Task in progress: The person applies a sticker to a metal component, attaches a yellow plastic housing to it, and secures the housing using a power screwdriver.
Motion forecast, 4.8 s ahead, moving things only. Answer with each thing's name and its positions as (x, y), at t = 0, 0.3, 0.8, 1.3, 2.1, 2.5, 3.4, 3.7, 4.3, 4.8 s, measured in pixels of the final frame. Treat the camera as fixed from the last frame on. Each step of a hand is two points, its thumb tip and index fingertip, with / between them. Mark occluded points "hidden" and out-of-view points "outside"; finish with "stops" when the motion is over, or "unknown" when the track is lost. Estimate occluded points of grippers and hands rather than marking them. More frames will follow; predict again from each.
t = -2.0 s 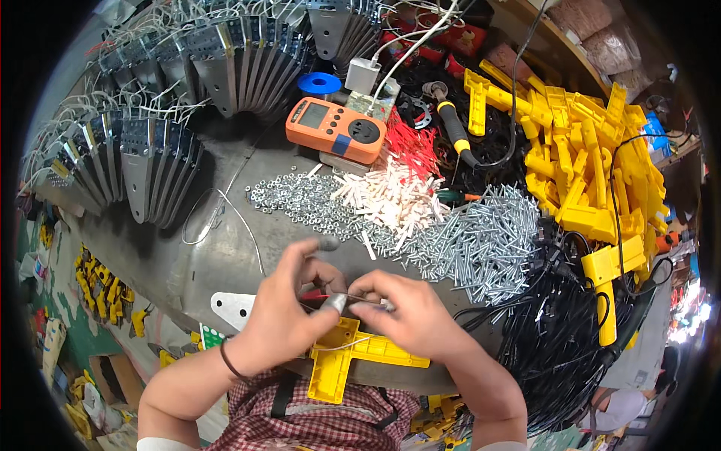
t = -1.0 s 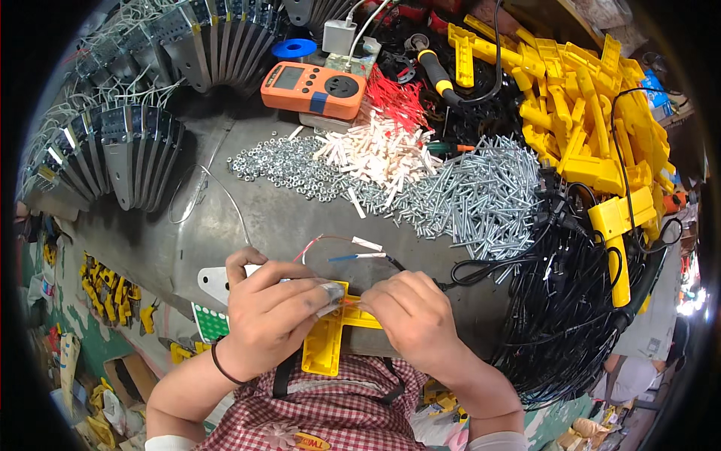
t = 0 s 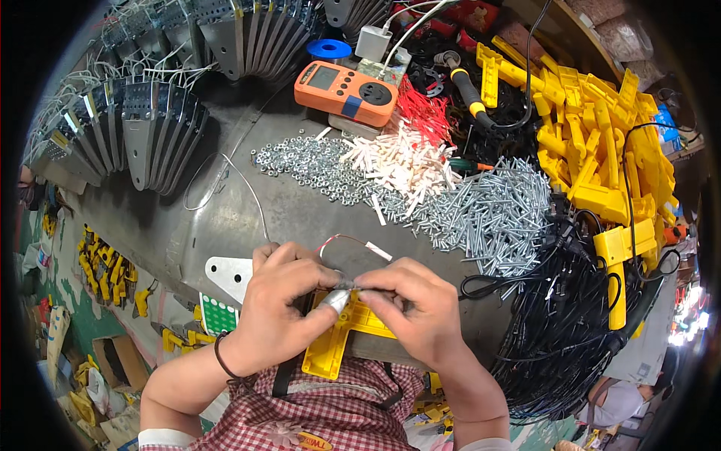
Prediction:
black and yellow soldering iron: (467, 92) (467, 92) (467, 92) (467, 92) (467, 92) (470, 95) (443, 115) (441, 114) (436, 114) (476, 137)
solder wire: (228, 160) (228, 160) (228, 160) (228, 160) (228, 160) (223, 170) (217, 186) (215, 184) (217, 179) (242, 173)
black power cord: (478, 286) (477, 285) (475, 285) (478, 288) (480, 287) (446, 298) stops
left hand: (331, 304)/(334, 285) (336, 305)/(337, 290) (336, 306)/(347, 280) (332, 303)/(351, 226) (299, 275)/(306, 224) (266, 228)/(276, 213) (305, 244)/(315, 230) (308, 243)/(318, 230) (310, 248)/(324, 231) (294, 287)/(316, 275)
right hand: (363, 297)/(362, 281) (364, 297)/(366, 288) (365, 296)/(367, 288) (367, 292)/(368, 286) (376, 287)/(376, 276) (432, 134)/(452, 115) (431, 116)/(424, 112) (429, 115)/(422, 112) (426, 114)/(420, 111) (483, 131)/(463, 140)

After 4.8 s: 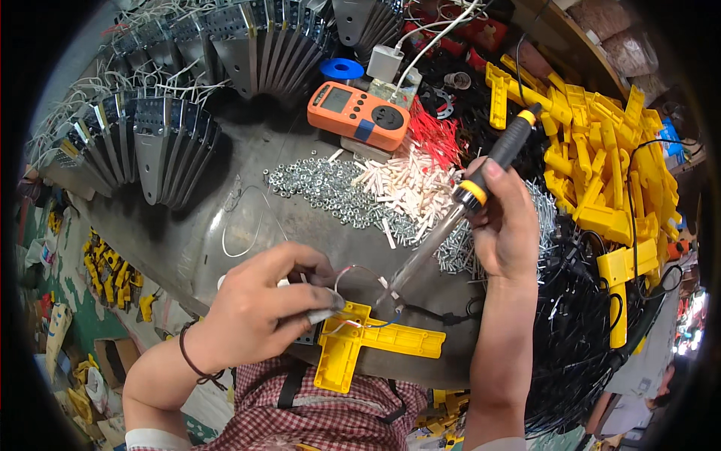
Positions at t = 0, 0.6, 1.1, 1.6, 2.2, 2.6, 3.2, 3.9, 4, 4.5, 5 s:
yellow housing base with metal heating plate: (342, 334) (342, 334) (342, 334) (342, 334) (344, 334) (324, 322) (352, 333) (352, 333) (352, 333) (330, 322) (339, 326)
black and yellow soldering iron: (487, 173) (461, 188) (455, 184) (463, 181) (517, 117) (478, 113) stops
solder wire: (257, 197) (260, 206) (261, 203) (263, 201) (235, 183) stops
green and orange screwdriver: (479, 190) (479, 190) (479, 190) (479, 190) (479, 190) (479, 190) (479, 190) (479, 190) (479, 190) (479, 190) (482, 168)
black power cord: (453, 319) (453, 319) (453, 319) (453, 319) (453, 319) (415, 306) (481, 305) (481, 307) (479, 306) (482, 308) (473, 310)
left hand: (306, 309)/(328, 299) (314, 318)/(337, 304) (320, 314)/(341, 303) (321, 309)/(343, 298) (295, 339)/(302, 282) (287, 342)/(302, 265) (303, 304)/(308, 274) (334, 325)/(331, 308) (331, 329)/(326, 313) (311, 336)/(319, 331) (317, 325)/(332, 304)
right hand: (492, 161)/(472, 169) (451, 183)/(441, 176) (441, 180)/(433, 169) (440, 179)/(433, 171) (489, 109)/(501, 99) (401, 306)/(400, 289) (356, 307)/(356, 288) (376, 324)/(374, 310) (370, 320)/(368, 309) (362, 283)/(368, 274) (485, 180)/(487, 162)

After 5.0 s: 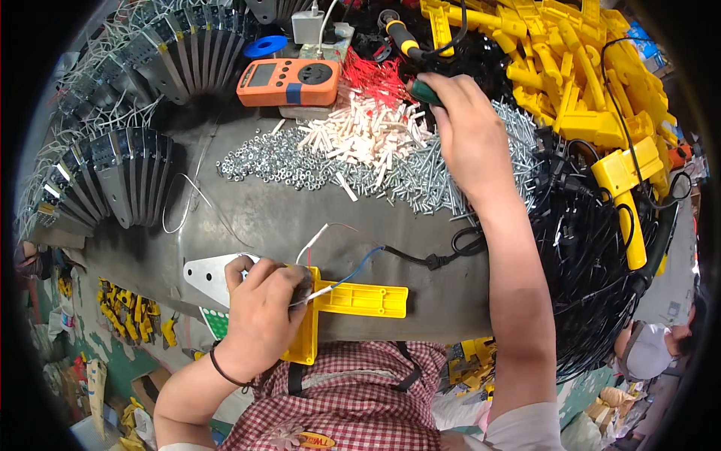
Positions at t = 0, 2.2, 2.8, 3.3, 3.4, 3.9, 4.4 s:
yellow housing base with metal heating plate: (313, 297) (290, 281) (294, 282) (299, 270) (301, 282) (297, 273) (288, 276)
green and orange screwdriver: (428, 95) (353, 233) stops
black power cord: (456, 250) (441, 277) (407, 292) (453, 275) stops
left hand: (296, 300)/(299, 274) (329, 341)/(328, 289) (315, 327)/(323, 306) (321, 327)/(327, 300) (307, 349)/(316, 327) (304, 351)/(305, 322) (307, 365)/(307, 323)
right hand: (431, 104)/(428, 85) (441, 290)/(440, 268) (418, 305)/(415, 281) (349, 304)/(338, 284) (343, 300)/(339, 281) (322, 303)/(293, 282) (313, 294)/(294, 269)

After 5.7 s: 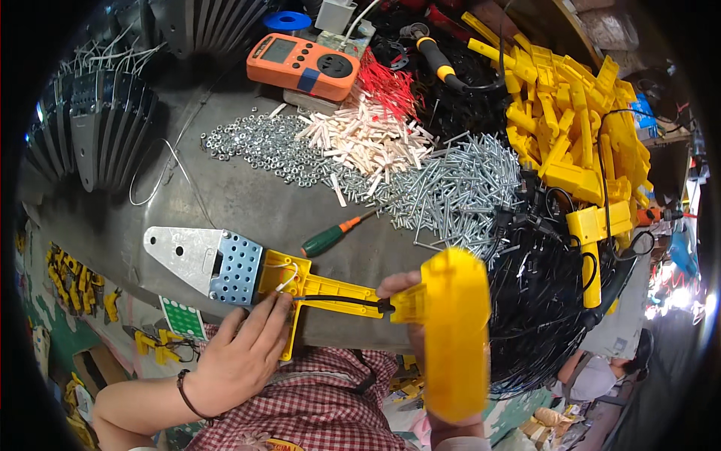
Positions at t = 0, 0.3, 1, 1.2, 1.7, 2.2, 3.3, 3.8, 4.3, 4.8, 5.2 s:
yellow housing base with metal heating plate: (282, 278) (281, 275) (169, 256) (171, 272) (205, 274) (271, 286) (271, 286) (277, 284) (201, 272) (273, 300) (273, 300)
yellow housing cover: (448, 321) (324, 324) (284, 296) (286, 291) (325, 287) (315, 294) (315, 294) (314, 298) (315, 298) (309, 303) (309, 303)
green and orange screwdriver: (335, 233) (335, 233) (335, 233) (323, 243) (436, 128) stops
left hand: (274, 353)/(279, 319) (274, 358)/(281, 326) (292, 322)/(282, 246) (287, 315)/(272, 265) (330, 302)/(309, 259) (304, 202)/(323, 189) (281, 380)/(287, 349) (288, 381)/(301, 371) (317, 334)/(307, 257) (302, 201)/(325, 190) (383, 288)/(398, 263)
right hand: (441, 290)/(412, 270) (338, 317)/(347, 276) (318, 306)/(337, 282) (338, 276)/(335, 243) (392, 226)/(389, 213) (383, 212)/(383, 202) (330, 351)/(330, 332) (316, 267)/(314, 249) (381, 243)/(369, 225) (399, 320)/(406, 308) (386, 323)/(387, 302)

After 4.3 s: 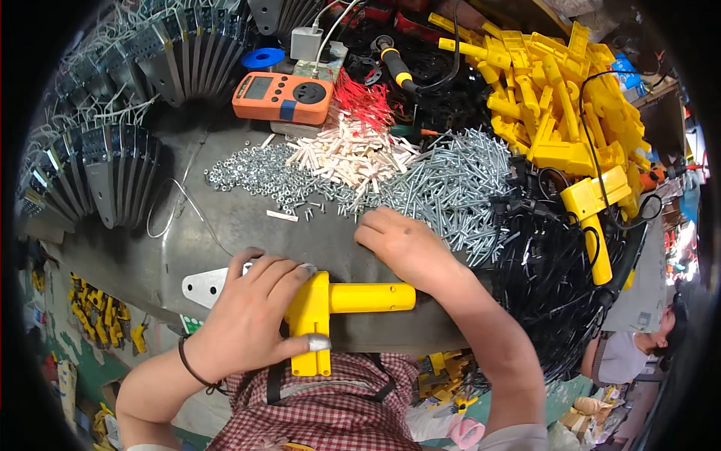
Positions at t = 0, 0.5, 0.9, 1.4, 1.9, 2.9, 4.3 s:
yellow housing base with metal heating plate: (210, 288) (274, 308) (274, 308) (274, 308) (274, 308) (263, 342) (269, 300)
yellow housing cover: (315, 304) (311, 310) (311, 310) (311, 310) (311, 310) (299, 328) (302, 299)
dark green power screwdriver: (626, 257) (626, 257) (626, 257) (626, 257) (626, 257) (626, 257) (505, 302)
left hand: (321, 338)/(304, 268) (297, 219)/(316, 206) (381, 290)/(393, 265) (409, 222)/(416, 203) (360, 249)/(380, 225) (314, 301)/(333, 284) (374, 321)/(369, 316)
right hand: (376, 248)/(362, 233) (398, 319)/(403, 306) (390, 324)/(387, 304) (423, 256)/(422, 247) (379, 344)/(379, 335) (404, 335)/(411, 321) (429, 317)/(485, 194)

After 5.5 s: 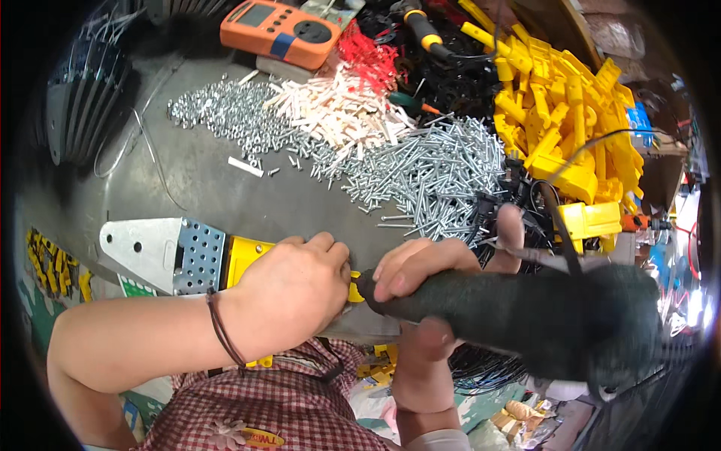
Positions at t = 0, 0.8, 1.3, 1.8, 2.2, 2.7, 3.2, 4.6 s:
yellow housing base with metal heating plate: (219, 260) (211, 275) (206, 283) (210, 282) (207, 281) (212, 276) (212, 280) (206, 261)
yellow housing cover: (250, 262) (259, 284) (260, 294) (258, 292) (255, 291) (259, 288) (261, 293) (235, 259)
dark green power screwdriver: (524, 316) (428, 190) (386, 209) (386, 209) (386, 209) (386, 209) (386, 209) (396, 203)
left hand: (331, 295)/(326, 283) (240, 312)/(240, 235) (228, 333)/(240, 239) (241, 330)/(239, 242) (238, 328)/(233, 241) (246, 319)/(235, 238) (247, 320)/(235, 243) (304, 305)/(330, 279)
right hand: (457, 344)/(511, 201) (376, 273)/(397, 229) (314, 312)/(313, 266) (302, 307)/(306, 263) (307, 314)/(306, 267) (308, 303)/(316, 259) (314, 314)/(316, 266) (392, 252)/(434, 196)

